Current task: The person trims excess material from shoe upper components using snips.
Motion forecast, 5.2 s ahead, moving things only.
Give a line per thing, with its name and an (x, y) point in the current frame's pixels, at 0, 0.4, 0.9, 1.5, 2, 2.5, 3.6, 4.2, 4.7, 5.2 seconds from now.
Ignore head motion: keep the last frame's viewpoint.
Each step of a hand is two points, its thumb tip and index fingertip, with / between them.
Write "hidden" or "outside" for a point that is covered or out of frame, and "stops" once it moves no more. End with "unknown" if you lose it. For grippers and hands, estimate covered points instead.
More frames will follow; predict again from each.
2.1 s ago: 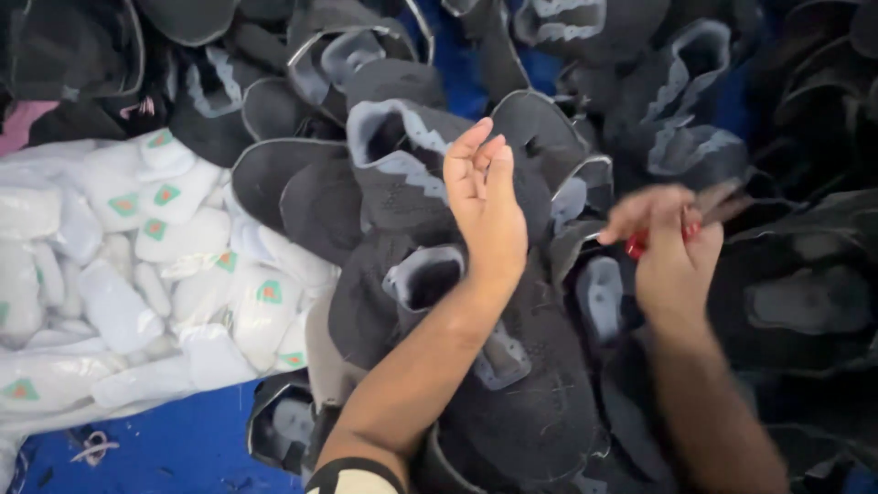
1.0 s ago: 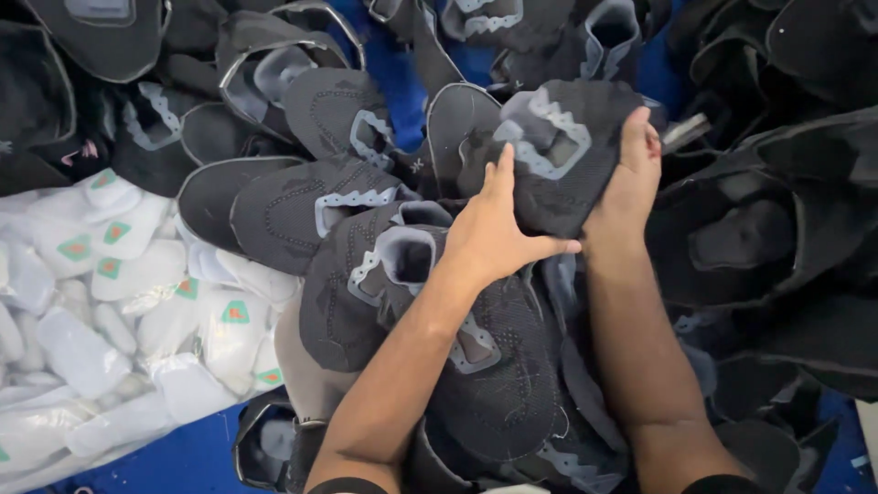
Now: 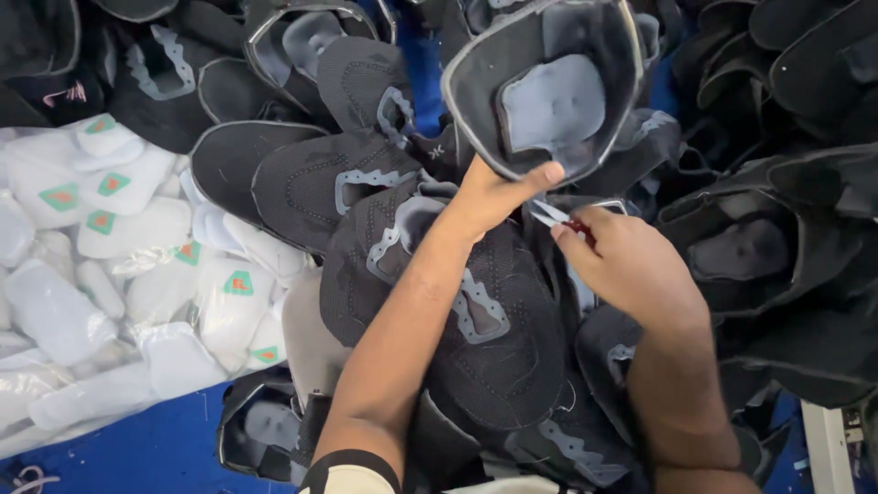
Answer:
red-handled thread snips: (568, 224) (558, 226) (541, 220) (550, 225) (544, 216) (726, 155) (729, 179) (596, 166) stops
black shoe upper with grey tongue and lining: (546, 93) (522, 126) (538, 112) (520, 106) (507, 73) (668, 72) (521, 105) stops
left hand: (553, 167)/(544, 115) (468, 105)/(501, 91) (443, 115)/(489, 96) (429, 117)/(475, 89) (423, 114)/(455, 92) (569, 180)/(580, 144) (517, 136)/(486, 109) (513, 133)/(488, 111) (507, 136)/(481, 115) (514, 140)/(483, 115)
right hand: (561, 228)/(574, 234) (540, 227)/(566, 244) (527, 219)/(551, 238) (533, 223)/(561, 245) (548, 216)/(558, 237) (665, 148)/(695, 157) (715, 159)/(686, 141) (586, 174)/(596, 178) (585, 177)/(597, 179) (593, 176)/(593, 187)

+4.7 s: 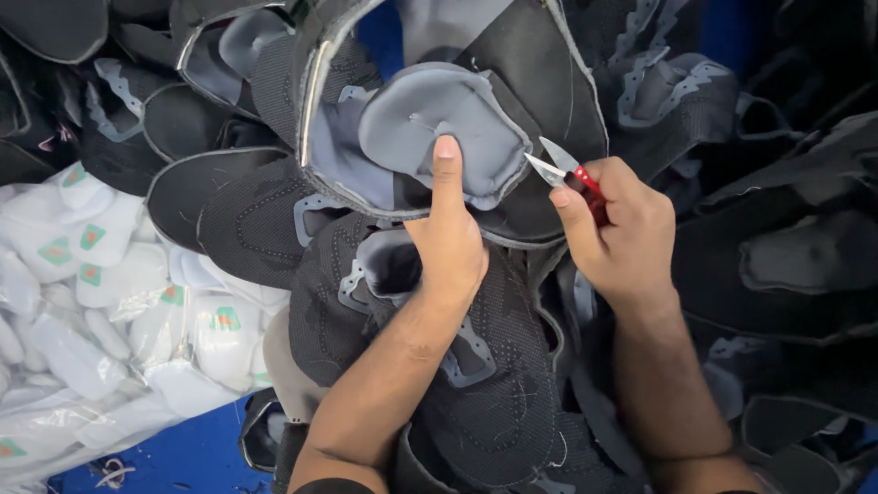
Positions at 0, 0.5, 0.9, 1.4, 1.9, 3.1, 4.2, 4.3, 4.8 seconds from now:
red-handled thread snips: (573, 176) (571, 177) (563, 180) (550, 183) (535, 199) (557, 202) (556, 173) (558, 171) (555, 180)
left hand: (446, 149)/(424, 115) (453, 156)/(421, 119) (470, 155)/(450, 121) (436, 146)/(414, 114) (453, 150)/(447, 120) (447, 153)/(425, 119) (446, 154)/(428, 121) (443, 153)/(428, 121) (436, 152)/(425, 122)
right hand: (558, 189)/(577, 189) (571, 186)/(575, 195) (538, 194)/(566, 182) (528, 195)/(552, 183) (517, 216)/(544, 203) (530, 223)/(560, 204) (548, 186)/(561, 186) (548, 183)/(562, 184) (543, 192)/(562, 185)

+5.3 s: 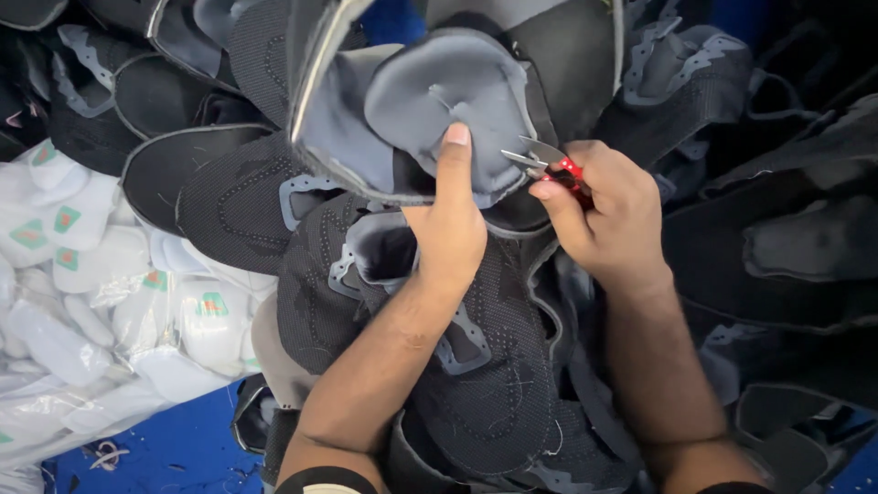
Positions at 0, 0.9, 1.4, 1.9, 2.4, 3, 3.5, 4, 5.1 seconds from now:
red-handled thread snips: (554, 166) (651, 160) (737, 150) (655, 121) (565, 161) (570, 175) (574, 171) (573, 161) (605, 175)
black shoe upper with grey tongue and lining: (456, 99) (485, 103) (563, 98) (505, 94) (488, 95) (494, 94) (537, 87) (502, 96) (528, 94)
left hand: (459, 137)/(443, 104) (443, 145)/(457, 100) (411, 180)/(484, 76) (493, 158)/(477, 109) (435, 117)/(428, 84) (454, 122)/(453, 91) (517, 154)/(515, 132) (457, 126)/(455, 89) (513, 159)/(508, 137)
right hand: (533, 186)/(554, 173) (614, 141)/(635, 120) (715, 111)/(711, 128) (623, 117)/(651, 99) (543, 174)/(573, 158) (551, 187)/(578, 173) (547, 182)/(579, 171) (550, 172)/(580, 166) (574, 178)/(622, 168)

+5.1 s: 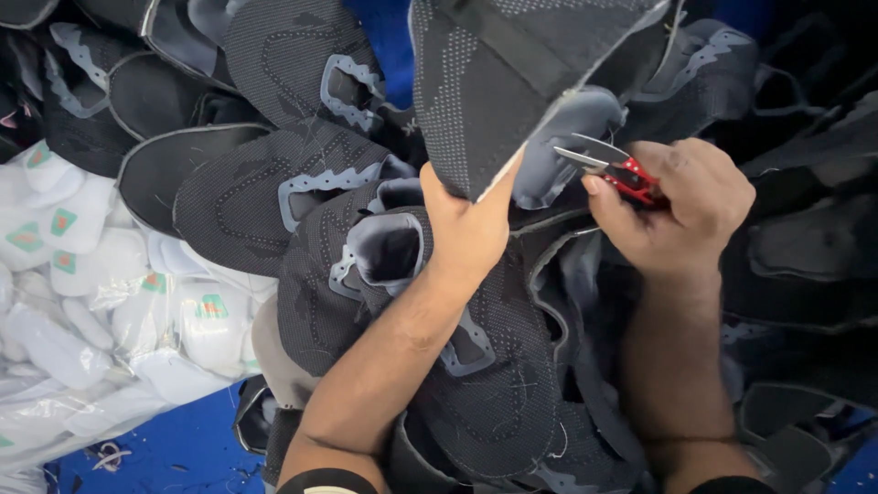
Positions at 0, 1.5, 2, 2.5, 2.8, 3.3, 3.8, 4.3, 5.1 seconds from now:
red-handled thread snips: (617, 170) (588, 170) (668, 179) (708, 165) (660, 158) (628, 124) (644, 117) (596, 128) (592, 150)
black shoe upper with grey tongue and lining: (538, 85) (518, 90) (569, 91) (572, 81) (508, 75) (508, 44) (529, 22) (376, 53) (411, 54)
left hand: (522, 153)/(517, 130) (484, 124)/(474, 84) (522, 163)/(506, 121) (493, 135)/(520, 122) (447, 121)/(457, 78) (452, 121)/(471, 77) (555, 162)/(540, 82) (452, 119)/(409, 62) (492, 126)/(455, 64)
right hand: (585, 172)/(635, 162) (573, 176)/(596, 171) (627, 168)/(682, 113) (656, 180)/(648, 173) (596, 173)/(639, 153) (593, 146)/(596, 111) (609, 130)/(627, 82) (598, 140)/(592, 153) (578, 159)/(598, 152)

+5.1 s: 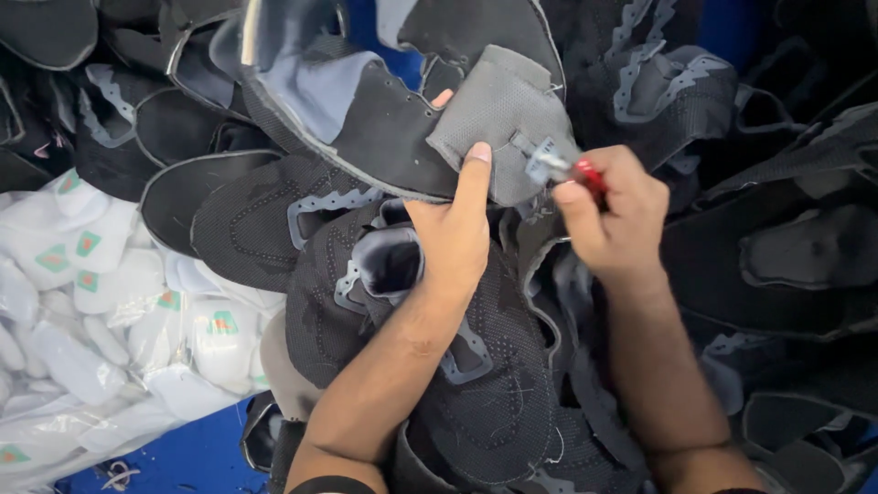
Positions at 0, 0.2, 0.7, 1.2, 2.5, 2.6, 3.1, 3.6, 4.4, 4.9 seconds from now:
red-handled thread snips: (576, 170) (560, 167) (570, 166) (580, 165) (565, 178) stops
black shoe upper with grey tongue and lining: (409, 93) (413, 98) (444, 96) (388, 88) (515, 77) (523, 77) (513, 79) (512, 77) (520, 78) (522, 80)
left hand: (482, 152)/(448, 100) (492, 157)/(456, 102) (495, 160)/(465, 103) (492, 171)/(437, 89) (471, 141)/(471, 104) stops
right hand: (563, 179)/(582, 173) (539, 187)/(566, 177) (617, 175)/(605, 182) (556, 174)/(598, 148) (541, 189)/(579, 163) stops

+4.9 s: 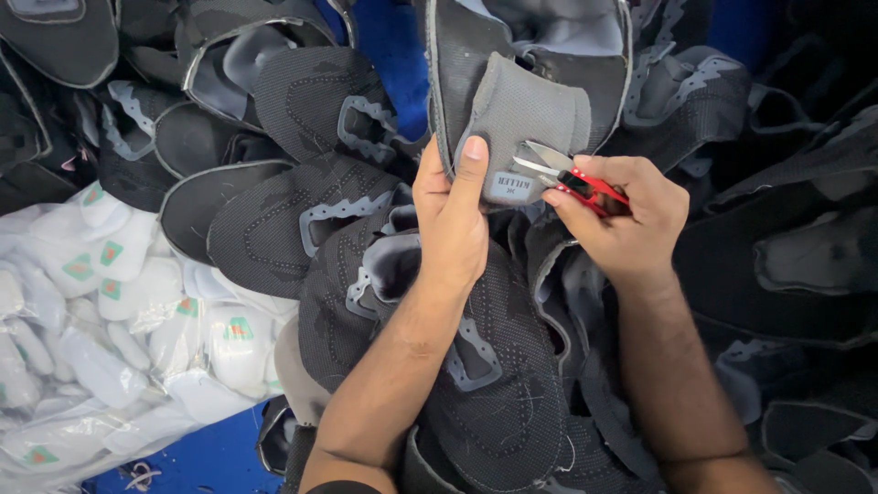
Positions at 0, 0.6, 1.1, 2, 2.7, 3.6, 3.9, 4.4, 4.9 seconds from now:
red-handled thread snips: (573, 178) (578, 175) (567, 185) (608, 163) (594, 147) (764, 162) (767, 166) (738, 153) hidden
black shoe upper with grey tongue and lining: (528, 80) (551, 87) (517, 85) (500, 81) (511, 84) (679, 68) (676, 72) (636, 83) (564, 155)
left hand: (472, 144)/(479, 108) (496, 152)/(506, 122) (476, 146)/(484, 115) (426, 136)/(449, 107) (438, 139)/(455, 115) (477, 149)/(494, 139) (487, 148)/(491, 115) (505, 172)/(520, 121) (385, 152)/(484, 101)
right hand: (549, 192)/(589, 165) (554, 187)/(596, 172) (545, 199)/(580, 174) (597, 176)/(627, 169) (605, 167)/(624, 164) (721, 129)/(689, 172) (707, 134)/(689, 143) (675, 130)/(672, 136) (616, 172)/(635, 139)

